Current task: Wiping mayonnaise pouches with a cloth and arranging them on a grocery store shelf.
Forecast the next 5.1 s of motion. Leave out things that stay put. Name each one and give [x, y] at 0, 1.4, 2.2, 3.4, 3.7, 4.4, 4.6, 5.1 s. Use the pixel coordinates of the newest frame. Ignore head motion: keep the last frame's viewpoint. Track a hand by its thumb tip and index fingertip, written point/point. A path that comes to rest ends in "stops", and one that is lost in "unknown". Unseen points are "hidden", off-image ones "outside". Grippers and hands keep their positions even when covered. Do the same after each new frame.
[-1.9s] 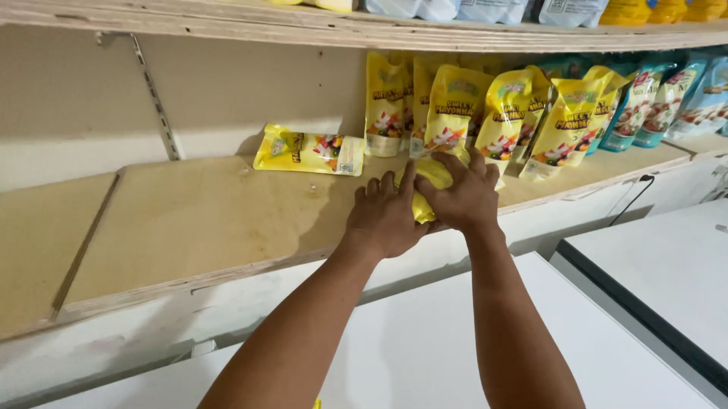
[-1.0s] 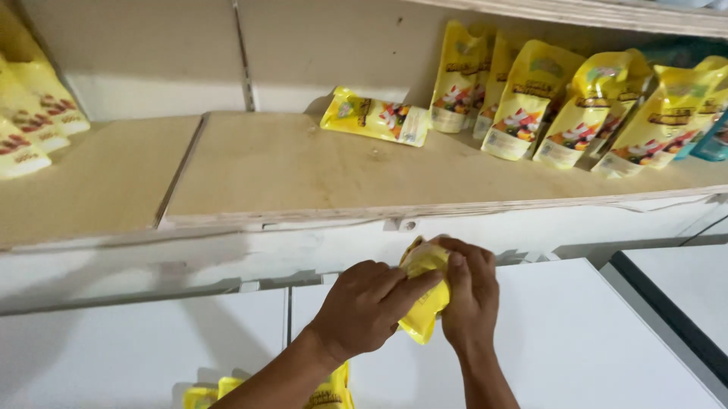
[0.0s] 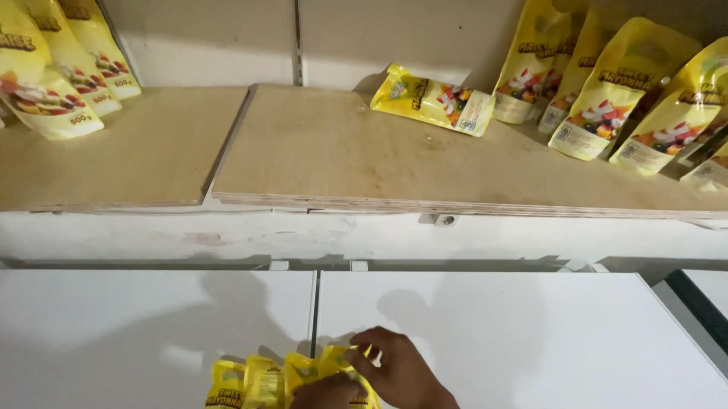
yellow mayonnaise pouch: [433, 101] [425, 90] [411, 224] outside hidden hidden hidden hidden
bunch of yellow mayonnaise pouches: [612, 91] [612, 91] [612, 91] [612, 91] [612, 91] [633, 88] [635, 80] [631, 86]
left hand: [368, 403]/[370, 378] [443, 149]/[417, 92] [429, 118]/[407, 120] [406, 395]/[407, 379] [522, 267]/[527, 236] [596, 111]/[533, 40] [598, 82]/[514, 39] [637, 91]/[614, 65]
right hand: [351, 353]/[354, 347] [462, 119]/[465, 91] [445, 261]/[453, 225] outside/[408, 404] [528, 228]/[553, 192] [647, 100]/outside [662, 89]/[685, 92] [674, 74]/[649, 92]

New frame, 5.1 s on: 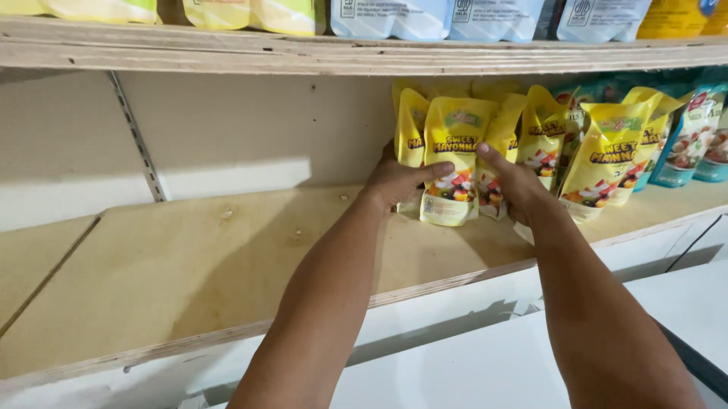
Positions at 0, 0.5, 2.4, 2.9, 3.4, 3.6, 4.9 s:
bunch of yellow mayonnaise pouches: [455, 159] [456, 166] hidden outside outside hidden hidden
left hand: [449, 169]/[433, 144] [454, 178]/[448, 165] unknown
right hand: [481, 146]/[479, 159] [469, 163]/[471, 180] unknown

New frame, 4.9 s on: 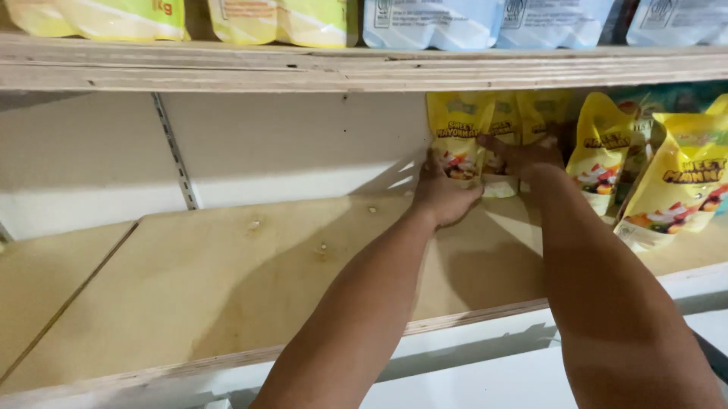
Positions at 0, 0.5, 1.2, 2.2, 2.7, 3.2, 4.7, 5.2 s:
bunch of yellow mayonnaise pouches: [487, 142] [484, 155] [467, 178] [373, 372] outside outside outside outside
left hand: [483, 188]/[430, 148] [479, 201]/[451, 170] [469, 220]/[460, 195] outside unknown
right hand: [480, 145]/[533, 148] [490, 156]/[488, 160] [479, 169]/[469, 175] outside/[387, 394] unknown

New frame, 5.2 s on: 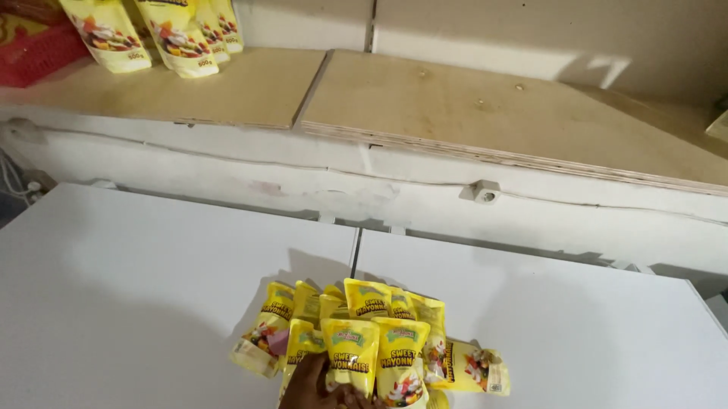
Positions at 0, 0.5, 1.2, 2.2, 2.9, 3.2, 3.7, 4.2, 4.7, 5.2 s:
bunch of yellow mayonnaise pouches: [362, 361] [360, 380] hidden hidden hidden hidden hidden hidden hidden hidden
yellow sweet mayonnaise pouch: [350, 361] [346, 377] outside outside outside outside [315, 402] [331, 396] [329, 392] [348, 374]
pink cloth: [279, 341] [279, 341] [279, 341] [297, 305] [389, 372] [360, 393] [340, 351] [335, 343] [366, 330] outside
left hand: [345, 386]/[333, 348] [343, 401]/[332, 365] outside [289, 304]/[292, 308] outside/[326, 389] outside/[330, 388] [309, 359]/[344, 344] [325, 345]/[359, 345] [316, 341]/[356, 337] [339, 337]/[352, 332]

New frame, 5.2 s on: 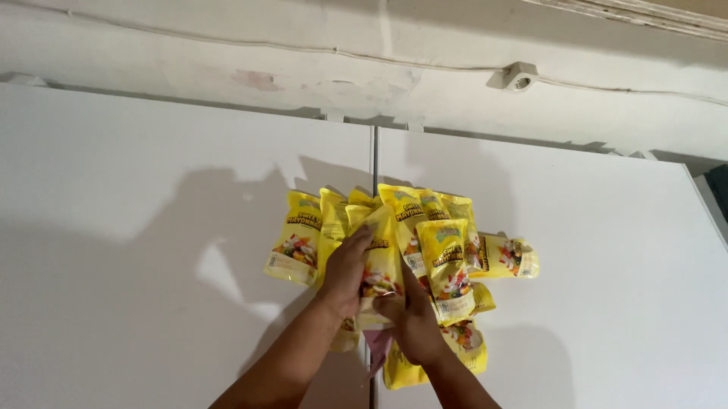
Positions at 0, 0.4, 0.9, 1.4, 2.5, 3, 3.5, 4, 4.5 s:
yellow sweet mayonnaise pouch: [379, 268] [372, 263] [392, 282] [364, 257] [416, 237] [414, 236] [418, 238] [421, 233] [426, 237]
pink cloth: [378, 347] [409, 346] [369, 271] [412, 227] [422, 292] [406, 290] [410, 299] stops
left hand: [364, 234]/[370, 228] [359, 245]/[384, 242] [360, 239]/[401, 240] [341, 230]/[377, 228] [415, 255]/[404, 223] [394, 279]/[398, 243] [393, 278]/[391, 242] [408, 269]/[394, 225] [394, 267]/[380, 233]
right hand: [372, 305]/[384, 256] [403, 285]/[397, 267] [361, 291]/[367, 246] [416, 255]/[411, 235] [436, 280]/[440, 253] [418, 282]/[429, 260] [432, 284]/[445, 253] [434, 286]/[440, 253] [435, 295]/[436, 261]

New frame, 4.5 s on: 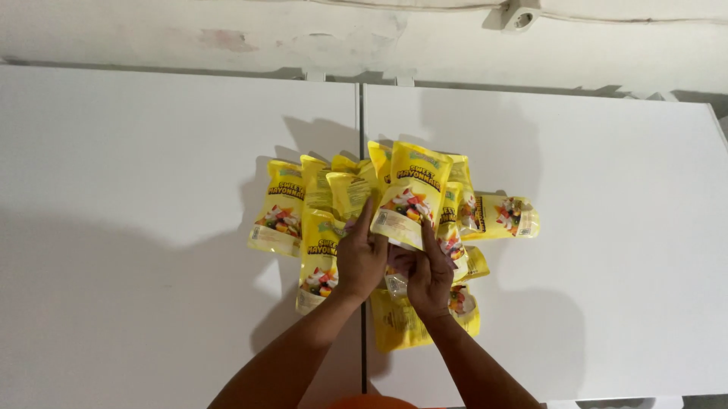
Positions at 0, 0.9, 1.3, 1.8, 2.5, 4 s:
yellow sweet mayonnaise pouch: [412, 195] [395, 207] [418, 209] [384, 241] [369, 244] [373, 227]
pink cloth: [399, 261] [393, 272] [398, 278] hidden hidden [382, 313]
left hand: [380, 229]/[364, 194] [382, 237]/[391, 228] [371, 257]/[374, 242] [365, 218]/[380, 223] [374, 224]/[382, 220] [364, 206]/[374, 204]
right hand: [423, 256]/[424, 221] [435, 221]/[400, 217] [452, 214]/[420, 205] [392, 263]/[387, 235] [375, 278]/[374, 237] [370, 287]/[369, 252]

